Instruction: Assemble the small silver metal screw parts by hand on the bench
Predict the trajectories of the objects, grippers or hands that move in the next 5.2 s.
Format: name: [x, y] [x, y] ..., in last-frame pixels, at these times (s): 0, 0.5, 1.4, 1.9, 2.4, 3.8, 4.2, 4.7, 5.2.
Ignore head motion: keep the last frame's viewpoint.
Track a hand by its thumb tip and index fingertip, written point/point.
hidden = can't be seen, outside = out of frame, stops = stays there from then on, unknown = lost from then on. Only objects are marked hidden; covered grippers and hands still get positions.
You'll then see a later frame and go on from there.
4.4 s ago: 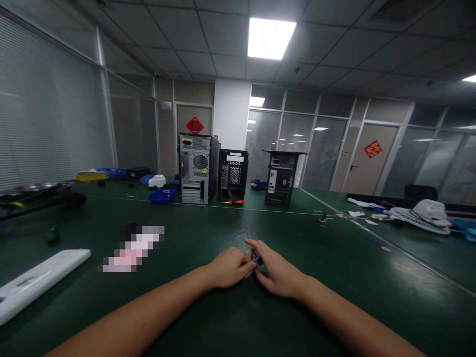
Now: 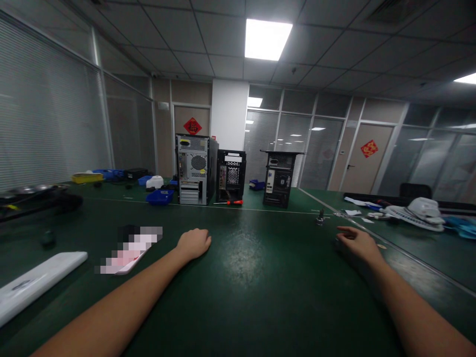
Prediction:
small silver metal screw part: [340, 242] [339, 239] [259, 256] [255, 256] [282, 236] [337, 242] [336, 242] [335, 241] [288, 239]
left hand: [212, 237]/[205, 242] [211, 237]/[205, 242] [250, 260]/[246, 264] [253, 266]/[248, 275] [240, 251]/[235, 256] [215, 240]/[210, 247] [215, 240]/[209, 246] [215, 240]/[209, 247] [232, 246]/[228, 249]
right hand: [340, 236]/[338, 230] [332, 242]/[337, 228] [260, 264]/[251, 247] [255, 272]/[246, 252] [280, 242]/[274, 234] [339, 233]/[338, 228] [337, 235]/[337, 232] [328, 238]/[334, 238] [287, 246]/[283, 234]

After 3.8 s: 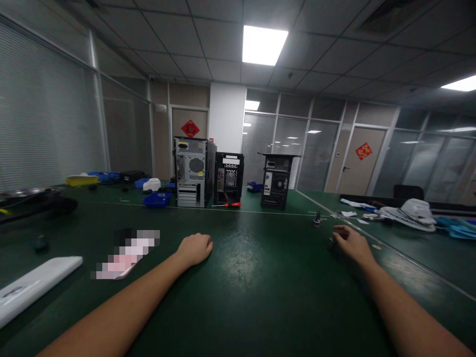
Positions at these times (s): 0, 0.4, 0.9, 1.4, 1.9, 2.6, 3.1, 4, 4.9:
small silver metal screw part: [332, 243] [332, 244] [331, 243] [285, 240] [263, 249] [255, 257] [313, 233] [334, 245] [332, 243]
left hand: [214, 243]/[208, 249] [213, 243]/[207, 249] [213, 243]/[208, 250] [230, 249]/[227, 251] [247, 256]/[245, 260] [255, 264]/[249, 274] [221, 245]/[214, 254] [216, 244]/[209, 252] [216, 244]/[209, 252]
right hand: [335, 235]/[334, 229] [332, 236]/[333, 234] [324, 240]/[330, 239] [284, 248]/[280, 236] [262, 256]/[252, 241] [255, 267]/[244, 255] [308, 235]/[306, 230] [337, 229]/[338, 222] [327, 240]/[329, 233]

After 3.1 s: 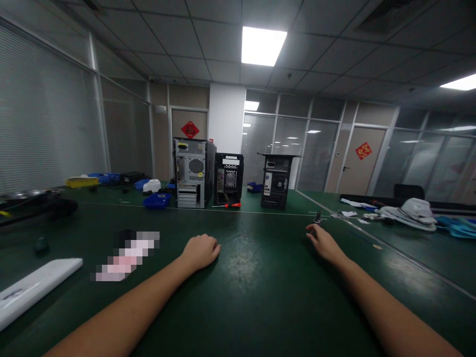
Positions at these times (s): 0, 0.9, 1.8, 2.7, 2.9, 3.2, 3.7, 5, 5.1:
small silver metal screw part: [313, 233] [334, 245] [332, 244] [257, 256] [266, 245] [252, 261] [271, 241] [346, 248] [346, 248]
left hand: [222, 246]/[214, 254] [216, 245]/[209, 252] [216, 245]/[209, 253] [252, 262]/[248, 266] [250, 264]/[246, 267] [255, 271]/[248, 281] [248, 261]/[238, 269] [208, 242]/[203, 240] [208, 242]/[204, 240]
right hand: [309, 235]/[306, 230] [337, 230]/[338, 222] [327, 240]/[330, 233] [260, 268]/[247, 242] [268, 256]/[256, 240] [258, 276]/[245, 258] [272, 246]/[265, 239] [348, 231]/[350, 225] [349, 234]/[349, 227]

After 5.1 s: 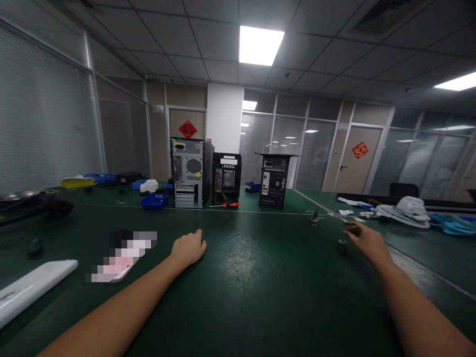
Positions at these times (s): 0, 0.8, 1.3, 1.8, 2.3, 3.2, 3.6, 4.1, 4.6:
small silver metal screw part: [342, 246] [346, 245] [313, 238] [253, 261] [250, 252] [289, 233] [321, 237] [326, 239] [327, 241]
left hand: [205, 242]/[201, 240] [206, 241]/[201, 240] [210, 242]/[206, 241] [248, 261]/[249, 262] [250, 264]/[252, 269] [228, 249]/[227, 241] [218, 244]/[212, 234] unknown
right hand: [345, 232]/[345, 225] [341, 238]/[344, 235] [309, 243]/[306, 234] [254, 270]/[240, 248] [255, 268]/[242, 250] [287, 235]/[283, 234] [319, 236]/[317, 236] [323, 233]/[321, 234] [327, 228]/[326, 225]

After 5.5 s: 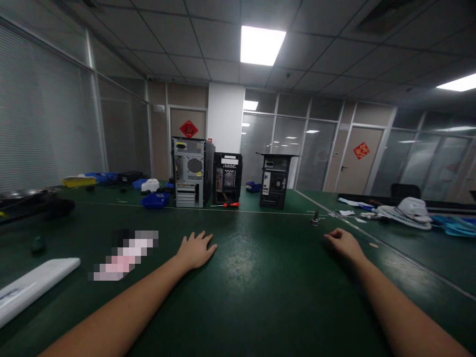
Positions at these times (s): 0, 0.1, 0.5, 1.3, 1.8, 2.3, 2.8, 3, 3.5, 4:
small silver metal screw part: [330, 243] [329, 243] [315, 238] [257, 254] [249, 257] [260, 252] [319, 238] [321, 237] [332, 243] [330, 243]
left hand: [218, 245]/[213, 235] [218, 245]/[213, 235] [219, 245]/[215, 233] [247, 260]/[247, 257] [250, 266]/[249, 269] [250, 266]/[252, 263] [220, 247]/[219, 241] stops
right hand: [327, 236]/[329, 238] [324, 236]/[327, 237] [311, 241]/[308, 234] [259, 263]/[246, 244] [252, 273]/[243, 256] [260, 258]/[251, 248] [317, 239]/[312, 237] [320, 238]/[315, 235] [332, 230]/[330, 229] [332, 238]/[328, 235]

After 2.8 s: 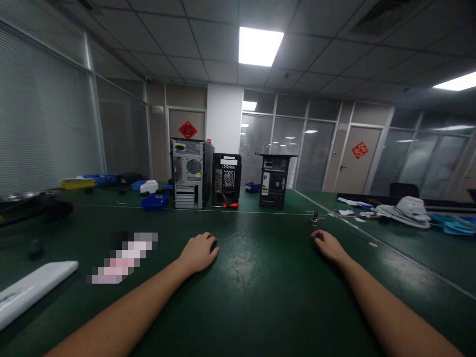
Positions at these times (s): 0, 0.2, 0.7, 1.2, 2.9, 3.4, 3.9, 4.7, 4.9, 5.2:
small silver metal screw part: [318, 238] [320, 237] [331, 243] [330, 242] [318, 242] [325, 241] stops
right hand: [316, 239]/[311, 237] [320, 238]/[314, 235] [331, 230]/[329, 228] [332, 237]/[327, 235] [319, 239]/[321, 239] [327, 234]/[328, 233] [326, 234]/[324, 232] [323, 238]/[323, 236] stops

